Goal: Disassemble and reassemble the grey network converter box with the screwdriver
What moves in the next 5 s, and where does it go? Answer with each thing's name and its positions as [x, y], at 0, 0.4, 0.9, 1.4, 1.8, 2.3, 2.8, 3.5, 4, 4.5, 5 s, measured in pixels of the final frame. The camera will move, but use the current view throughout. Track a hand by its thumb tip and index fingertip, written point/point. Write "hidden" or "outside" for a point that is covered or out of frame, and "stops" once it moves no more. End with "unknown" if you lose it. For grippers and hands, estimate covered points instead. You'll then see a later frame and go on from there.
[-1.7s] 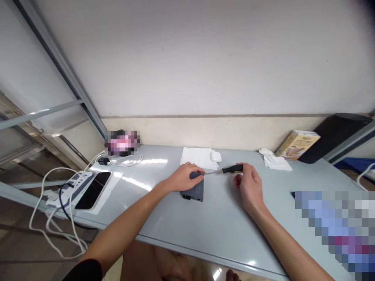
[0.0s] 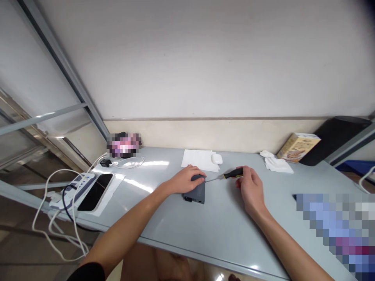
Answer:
black and yellow screwdriver: [228, 175] [229, 174] [231, 174] [230, 172] [230, 171] [225, 181] stops
right hand: [244, 165]/[236, 169] [246, 166]/[237, 169] [250, 165]/[240, 168] [248, 165]/[239, 167] [249, 164]/[240, 166] [235, 165]/[229, 173] [233, 166]/[226, 172] [232, 165]/[226, 173] [234, 165]/[228, 173] stops

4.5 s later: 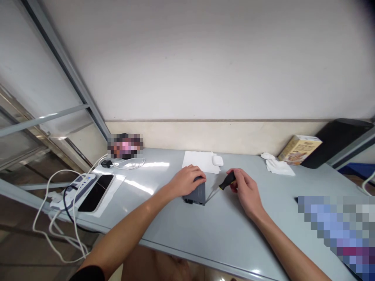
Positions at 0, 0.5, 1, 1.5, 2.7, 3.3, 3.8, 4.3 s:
black and yellow screwdriver: [224, 185] [224, 184] [223, 185] [224, 185] [226, 184] [232, 174] stops
left hand: [205, 180]/[205, 182] [205, 179]/[205, 182] [205, 179]/[205, 182] [205, 179]/[205, 182] [204, 178]/[205, 181] [204, 179]/[209, 178] [205, 179]/[207, 181] [193, 165]/[195, 166]
right hand: [233, 168]/[226, 175] [235, 167]/[228, 174] [234, 168]/[227, 175] [234, 168]/[227, 175] [237, 167]/[229, 174] [251, 168]/[242, 169] stops

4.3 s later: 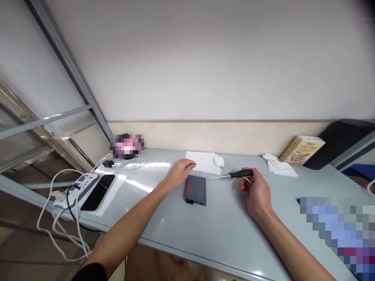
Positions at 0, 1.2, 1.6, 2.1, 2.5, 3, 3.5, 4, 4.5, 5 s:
black and yellow screwdriver: [234, 175] [232, 177] [232, 177] [232, 178] [233, 178] [234, 176] [232, 170] [225, 169] [212, 177] [218, 175]
grey converter cover with red lettering: [195, 190] [195, 190] [195, 190] [195, 190] [195, 190] [200, 190] [198, 189] [208, 190] [210, 192] [217, 190]
converter base with green circuit board: [195, 192] [195, 192] [195, 192] [195, 192] [195, 192] [200, 193] [198, 192] [205, 191] [199, 191] [198, 187]
left hand: [194, 165]/[197, 167] [189, 164]/[192, 164] [190, 159]/[194, 160] [191, 160]/[195, 162] [192, 162]/[196, 164] [195, 182]/[201, 178] [194, 200]/[198, 180] [205, 203]/[203, 180] [204, 207]/[206, 178] [197, 198]/[201, 176]
right hand: [251, 168]/[243, 170] [250, 167]/[239, 170] [250, 167]/[239, 170] [250, 167]/[240, 170] [249, 167]/[240, 170] [250, 166]/[241, 170] [247, 167]/[245, 172] [238, 166]/[233, 168] [228, 171]/[220, 173] [234, 168]/[226, 172]

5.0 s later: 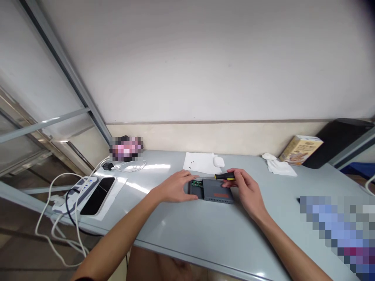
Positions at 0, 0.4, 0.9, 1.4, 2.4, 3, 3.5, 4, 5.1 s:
black and yellow screwdriver: [219, 176] [224, 177] [231, 175] [230, 176] [228, 178] [230, 178] stops
grey converter cover with red lettering: [219, 191] [224, 190] [232, 188] stops
left hand: [199, 200]/[202, 178] [197, 198]/[199, 179] [196, 197]/[199, 180] [204, 198]/[208, 181] [208, 198]/[209, 182] [209, 199]/[209, 181] [208, 199]/[209, 181] [208, 199]/[209, 182] [200, 192]/[204, 191]
right hand: [234, 169]/[227, 173] [239, 168]/[232, 171] [247, 166]/[240, 169] [247, 167]/[240, 170] [247, 169]/[239, 171] [247, 169]/[240, 171] [249, 167]/[242, 170] stops

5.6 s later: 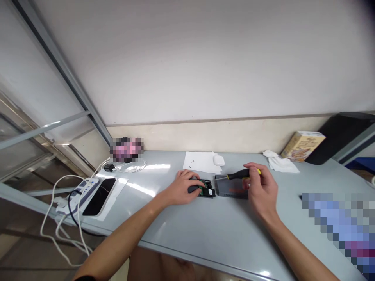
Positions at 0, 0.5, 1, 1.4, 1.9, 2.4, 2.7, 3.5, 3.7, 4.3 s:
black and yellow screwdriver: [232, 176] [230, 177] [225, 180] [224, 185] [224, 188] [220, 184] [220, 182] [224, 177] stops
left hand: [200, 190]/[205, 189] [198, 188]/[201, 187] [186, 174]/[191, 178] [188, 176]/[193, 183] [191, 180]/[196, 185] [198, 191]/[200, 191] [199, 189]/[199, 190] [197, 182]/[194, 188] [197, 182]/[195, 188] [197, 183]/[198, 186]
right hand: [250, 165]/[244, 167] [244, 168]/[239, 168] [235, 171]/[232, 172] [234, 174]/[230, 175] [232, 177]/[228, 179] [231, 176]/[227, 177] [232, 174]/[228, 174] [239, 166]/[233, 170] stops

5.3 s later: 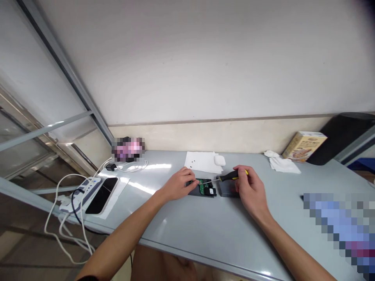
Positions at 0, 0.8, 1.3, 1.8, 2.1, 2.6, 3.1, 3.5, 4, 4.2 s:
black and yellow screwdriver: [224, 177] [225, 177] [226, 176] [227, 176] [227, 175] [226, 174] [214, 156] [213, 167] [209, 169] [208, 170]
left hand: [198, 182]/[194, 188] [193, 176]/[192, 180] [194, 165]/[196, 166] [206, 164]/[205, 165] [203, 161]/[203, 164] [192, 173]/[195, 182] [192, 174]/[192, 182] stops
right hand: [238, 167]/[232, 170] [238, 167]/[233, 170] [240, 166]/[234, 169] [240, 167]/[234, 168] [240, 168]/[236, 168] [241, 165]/[236, 167] [231, 146]/[226, 149] [223, 159]/[220, 160] [217, 162]/[214, 162] [215, 163]/[213, 164]

